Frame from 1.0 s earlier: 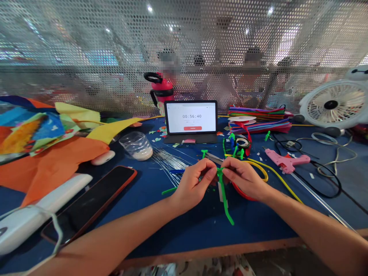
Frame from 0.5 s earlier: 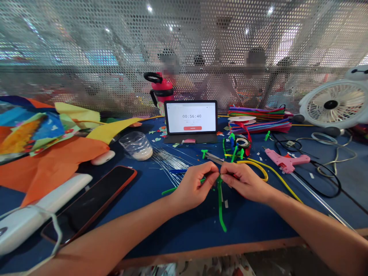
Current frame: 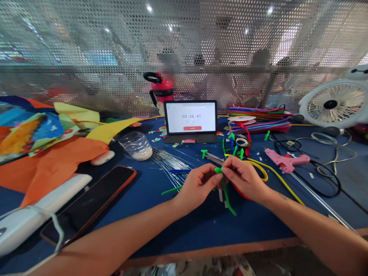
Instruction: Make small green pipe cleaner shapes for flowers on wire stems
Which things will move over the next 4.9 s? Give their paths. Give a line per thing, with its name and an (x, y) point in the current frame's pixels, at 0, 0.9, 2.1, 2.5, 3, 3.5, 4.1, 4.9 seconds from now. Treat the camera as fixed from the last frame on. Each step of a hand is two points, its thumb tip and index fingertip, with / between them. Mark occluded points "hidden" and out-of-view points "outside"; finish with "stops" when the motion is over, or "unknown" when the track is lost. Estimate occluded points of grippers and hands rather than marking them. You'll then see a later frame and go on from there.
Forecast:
green pipe cleaner with twisted end: (222, 180) (217, 192) (222, 182) (221, 181) (220, 180) (214, 168) stops
left hand: (224, 178)/(224, 179) (226, 182)/(222, 186) (226, 180)/(223, 180) (222, 174)/(224, 180) (221, 170)/(223, 180) (213, 163)/(211, 166) (216, 168)/(215, 168) (218, 172)/(217, 175)
right hand: (223, 170)/(224, 175) (219, 176)/(224, 177) (224, 164)/(226, 169) (224, 165)/(227, 169) (224, 162)/(226, 169) (228, 156)/(224, 167) (221, 171)/(221, 172) (221, 174)/(220, 177)

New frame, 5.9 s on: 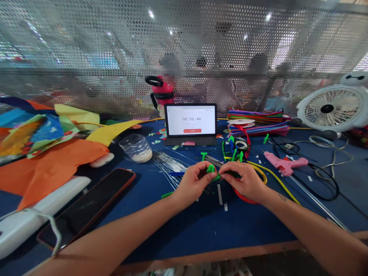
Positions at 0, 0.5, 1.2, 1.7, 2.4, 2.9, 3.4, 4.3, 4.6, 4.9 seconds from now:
green pipe cleaner with twisted end: (212, 169) (214, 167) (211, 167) (213, 171) (213, 172) (215, 171) (217, 176) (218, 173) (217, 171) (214, 171)
left hand: (219, 173)/(216, 175) (220, 174)/(217, 171) (217, 171)/(214, 174) (219, 175)/(216, 177) (219, 176)/(215, 179) (217, 172)/(214, 174) (220, 178)/(217, 180) (222, 180)/(220, 170) (223, 178)/(220, 176) (218, 174)/(217, 173)

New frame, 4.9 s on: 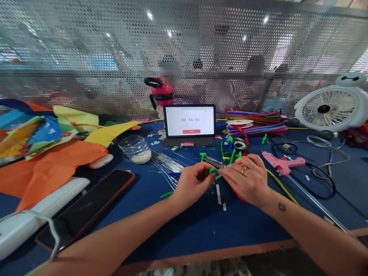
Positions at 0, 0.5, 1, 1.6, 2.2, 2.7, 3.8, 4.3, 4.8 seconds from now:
green pipe cleaner with twisted end: (213, 171) (215, 175) (216, 175) (215, 175) (213, 174) (212, 167) (190, 142) (181, 137) (179, 137)
scissors with red and yellow handles: (234, 174) (234, 174) (234, 174) (234, 174) (234, 174) (234, 174) (236, 168) (230, 153) (228, 164)
left hand: (217, 174)/(215, 173) (218, 179)/(217, 176) (218, 181)/(215, 169) (214, 179)/(217, 172) (213, 175)/(213, 175) (212, 172)/(211, 171) (192, 145)/(189, 144) (182, 140)/(181, 140) (180, 139)/(178, 139)
right hand: (225, 171)/(222, 172) (222, 173)/(222, 174) (222, 171)/(221, 171) (222, 172)/(221, 175) (221, 172)/(219, 174) (228, 159)/(224, 159) (245, 173)/(245, 172) (228, 181)/(234, 169) (228, 202)/(223, 163)

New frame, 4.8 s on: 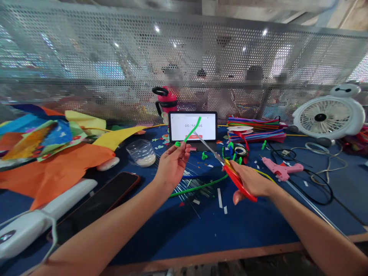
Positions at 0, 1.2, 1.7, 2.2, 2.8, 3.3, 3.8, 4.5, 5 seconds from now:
green pipe cleaner with twisted end: (184, 142) (192, 149) (193, 150) (193, 149) (194, 151) (191, 151) (199, 159) (208, 168) (208, 168)
scissors with red and yellow handles: (229, 169) (225, 175) (226, 175) (225, 175) (226, 176) (225, 176) (231, 164) (231, 170) (234, 176)
short green pipe cleaner piece: hidden hidden hidden hidden hidden hidden hidden (200, 162) (220, 171)
left hand: (184, 144)/(184, 144) (197, 151)/(195, 151) (199, 152)/(196, 153) (199, 151)/(196, 154) (200, 152)/(197, 155) (199, 153)/(197, 155) (199, 162)/(203, 159) (195, 161)/(193, 163) (210, 166)/(211, 168)
right hand: (229, 205)/(225, 168) (226, 203)/(222, 184) (225, 191)/(225, 189) (231, 193)/(221, 187) (223, 186)/(224, 191) (221, 184)/(231, 189) (232, 171)/(239, 170) (234, 176)/(241, 171) (232, 165)/(234, 171)

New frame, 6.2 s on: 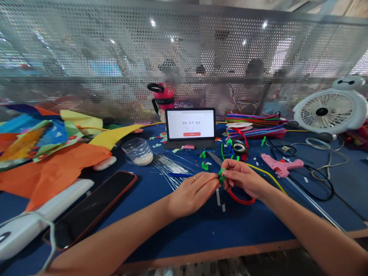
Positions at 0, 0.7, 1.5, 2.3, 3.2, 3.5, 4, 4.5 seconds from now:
right hand: (222, 172)/(226, 174) (221, 170)/(224, 179) (221, 172)/(224, 178) (224, 170)/(224, 181) (219, 177)/(221, 179) (218, 178)/(218, 179) (218, 182)/(221, 179) (217, 180)/(222, 180)

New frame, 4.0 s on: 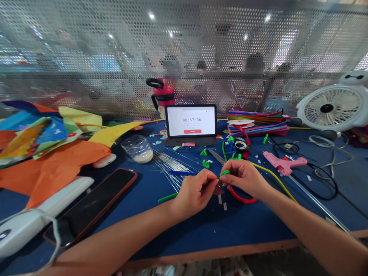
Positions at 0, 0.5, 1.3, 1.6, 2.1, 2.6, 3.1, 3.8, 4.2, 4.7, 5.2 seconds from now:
short green pipe cleaner piece: (225, 173) (225, 173) (220, 175) (220, 176) (221, 175) (220, 181) (221, 178) (221, 178) (222, 178) (218, 182) (223, 180)
left hand: (217, 184)/(217, 185) (216, 180)/(217, 181) (215, 178)/(216, 181) (217, 179)/(217, 185) (217, 178)/(216, 184) (220, 177)/(214, 188) (215, 181)/(214, 186) (222, 180)/(214, 191) (213, 185)/(215, 191) (217, 175)/(216, 188) (218, 181)/(217, 190)
right hand: (220, 180)/(223, 177) (219, 179)/(224, 178) (222, 169)/(223, 175) (222, 172)/(224, 179) (217, 179)/(220, 178) (223, 181)/(218, 184) (221, 189)/(221, 183) (226, 187)/(221, 192) (220, 182)/(220, 187) (223, 183)/(222, 187) (223, 181)/(223, 186)

